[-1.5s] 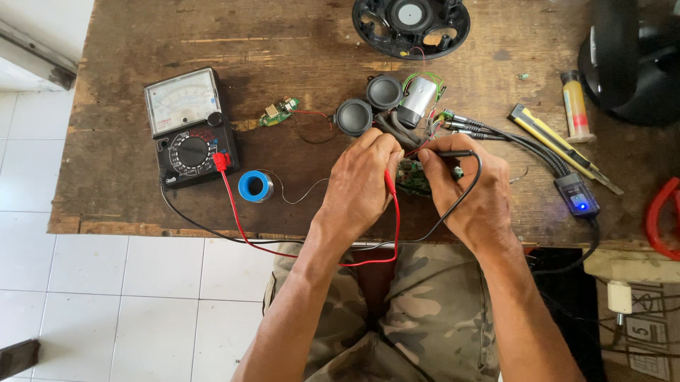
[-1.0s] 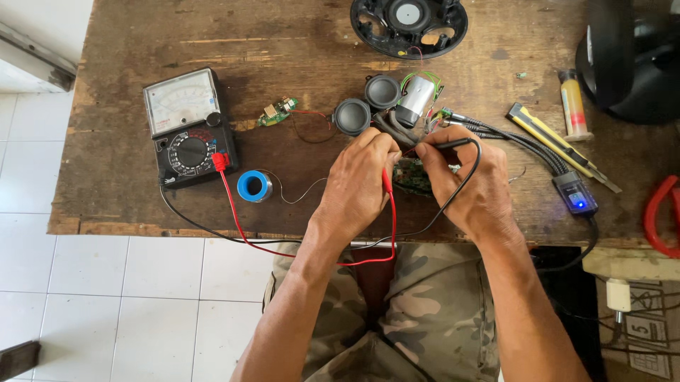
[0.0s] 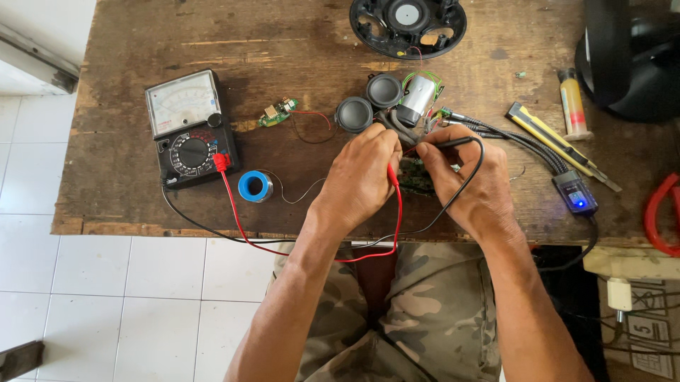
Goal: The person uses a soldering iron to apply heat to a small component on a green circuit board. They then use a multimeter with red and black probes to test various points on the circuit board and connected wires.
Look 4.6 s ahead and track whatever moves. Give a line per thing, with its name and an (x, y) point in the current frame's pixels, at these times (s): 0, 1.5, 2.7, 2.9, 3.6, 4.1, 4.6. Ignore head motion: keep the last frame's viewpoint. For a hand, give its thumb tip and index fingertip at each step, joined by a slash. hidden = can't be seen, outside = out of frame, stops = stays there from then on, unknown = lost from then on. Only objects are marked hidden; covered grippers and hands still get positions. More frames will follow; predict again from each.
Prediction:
red multimeter probe: (391, 172) (388, 174) (388, 173) (390, 174) (351, 197) (384, 236) (398, 212)
black multimeter probe: (446, 143) (449, 135) (438, 136) (443, 141) (470, 166) (463, 179) (460, 178)
left hand: (395, 160)/(392, 165) (394, 160)/(392, 164) (394, 161)/(395, 165) (396, 159)/(396, 163) (377, 161)/(373, 138) (402, 214)/(409, 186) (414, 200)/(414, 187)
right hand: (424, 147)/(426, 145) (423, 139)/(429, 139) (415, 141)/(420, 141) (421, 143)/(426, 143) (445, 160)/(444, 157) (442, 172)/(437, 170) (438, 172)/(436, 172)

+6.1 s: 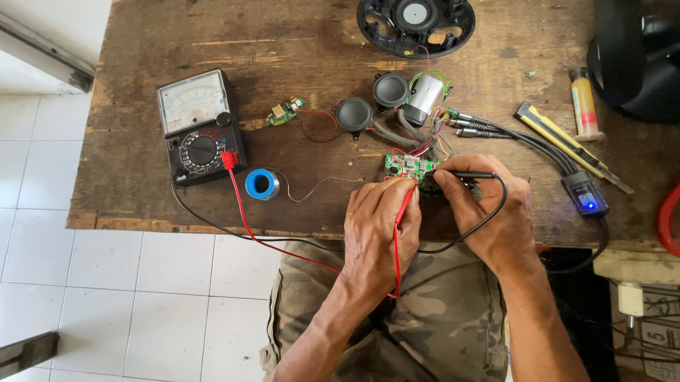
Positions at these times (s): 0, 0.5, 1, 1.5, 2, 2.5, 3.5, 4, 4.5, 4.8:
red multimeter probe: (406, 202) (405, 204) (405, 204) (405, 204) (405, 205) (405, 204) (369, 182) (373, 176) stops
black multimeter probe: (465, 174) (479, 176) (494, 206) (490, 203) (489, 202) (489, 200) (463, 218) (460, 216) (463, 217) (464, 206)
left hand: (414, 191)/(416, 185) (415, 192)/(416, 186) (414, 192)/(415, 186) (414, 191)/(415, 186) (415, 191)/(416, 186) (415, 191)/(416, 186) (409, 191)/(393, 159) (402, 185)/(397, 164) (396, 185)/(393, 163) (389, 187)/(393, 162)
right hand: (442, 171)/(441, 172) (451, 169)/(448, 168) (460, 201)/(457, 195) (458, 200)/(453, 194) (456, 200)/(453, 194) (455, 198)/(453, 194) (430, 193)/(434, 192) (432, 190)/(437, 193) (439, 195)/(435, 191) (440, 194)/(440, 191)

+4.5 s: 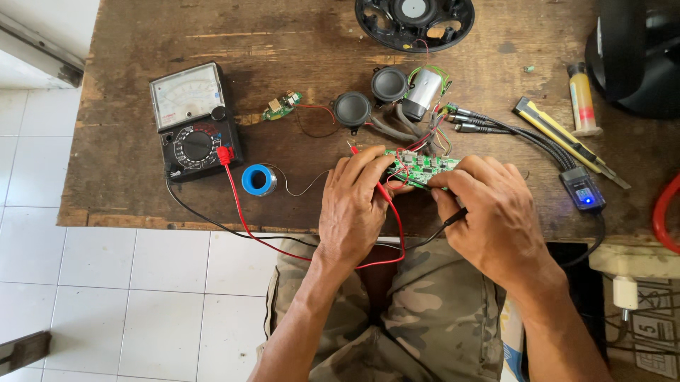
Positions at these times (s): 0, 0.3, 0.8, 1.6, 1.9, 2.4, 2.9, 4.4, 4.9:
black multimeter probe: (462, 212) (463, 201) (457, 202) (454, 199) (448, 191) (448, 193) (485, 213) (475, 220) (475, 222)
left hand: (395, 180)/(392, 158) (387, 182)/(391, 157) (389, 182)/(392, 158) (390, 181)/(391, 158) (394, 179)/(391, 159) (386, 183)/(390, 158) (402, 185)/(392, 158) (404, 149)/(405, 147) (402, 149)/(403, 151)
right hand: (438, 190)/(433, 186) (439, 189)/(438, 186) (440, 190)/(439, 188) (445, 191)/(445, 197) (462, 196)/(449, 197) (455, 201)/(447, 196) (443, 200)/(454, 179) (455, 192)/(454, 172) (455, 189)/(455, 171)

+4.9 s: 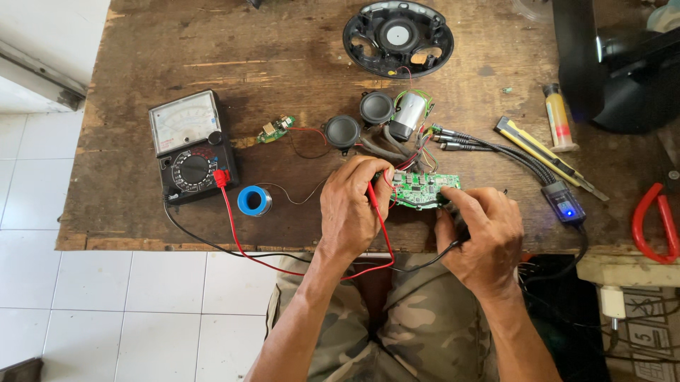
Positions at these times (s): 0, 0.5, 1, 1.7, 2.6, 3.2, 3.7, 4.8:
black multimeter probe: (462, 238) (461, 238) (460, 239) (458, 239) (460, 240) (462, 245) (463, 186) (468, 146)
right hand: (442, 206)/(441, 189) (443, 207)/(441, 188) (444, 208)/(441, 190) (442, 207)/(441, 191) (447, 210)/(441, 190) (447, 212)/(441, 195) (442, 162)/(439, 143) (428, 151)/(425, 106)

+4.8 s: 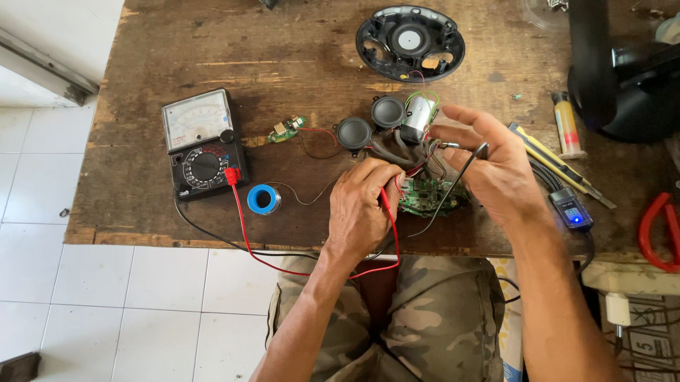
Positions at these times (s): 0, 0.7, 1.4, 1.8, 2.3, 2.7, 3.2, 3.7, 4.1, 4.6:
black multimeter probe: (480, 151) (468, 158) (499, 198) (480, 193) (456, 185) (451, 184) (450, 178) (438, 162) (474, 174) (467, 206)
right hand: (440, 155)/(439, 110) (428, 159)/(430, 132) (557, 161)/(483, 179) (451, 192)/(452, 179) (433, 180)/(430, 173) (431, 182)/(427, 175) (428, 181)/(424, 177) (420, 175)/(417, 172) (448, 175)/(444, 168) (440, 201)/(436, 192)

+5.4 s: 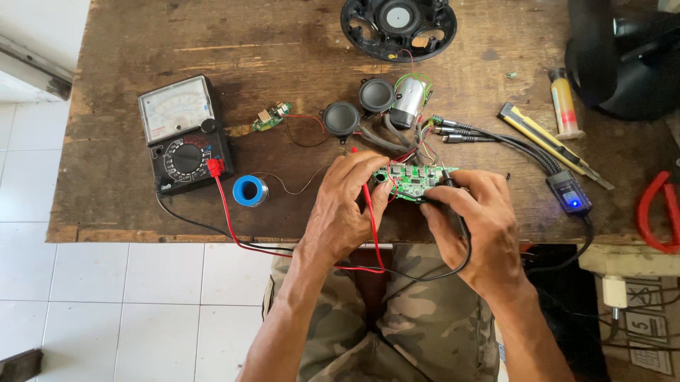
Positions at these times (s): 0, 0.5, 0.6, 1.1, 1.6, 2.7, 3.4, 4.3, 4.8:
black multimeter probe: (453, 187) (446, 184) (446, 184) (445, 183) (444, 183) (454, 204) (464, 180) (453, 182) (455, 178)
large green circuit board: (415, 180) (413, 179) (413, 180) (413, 179) (412, 179) (414, 179) (406, 177) stops
left hand: (390, 181)/(391, 160) (390, 181)/(392, 162) (390, 182)/(392, 162) (389, 182)/(391, 161) (388, 181)/(389, 164) (406, 197)/(391, 168) (402, 185)/(388, 170) stops
right hand: (429, 201)/(431, 191) (427, 196)/(426, 195) (427, 196)/(426, 195) (429, 198)/(424, 197) (425, 200)/(423, 196) (430, 197)/(426, 190) (426, 180)/(426, 176) stops

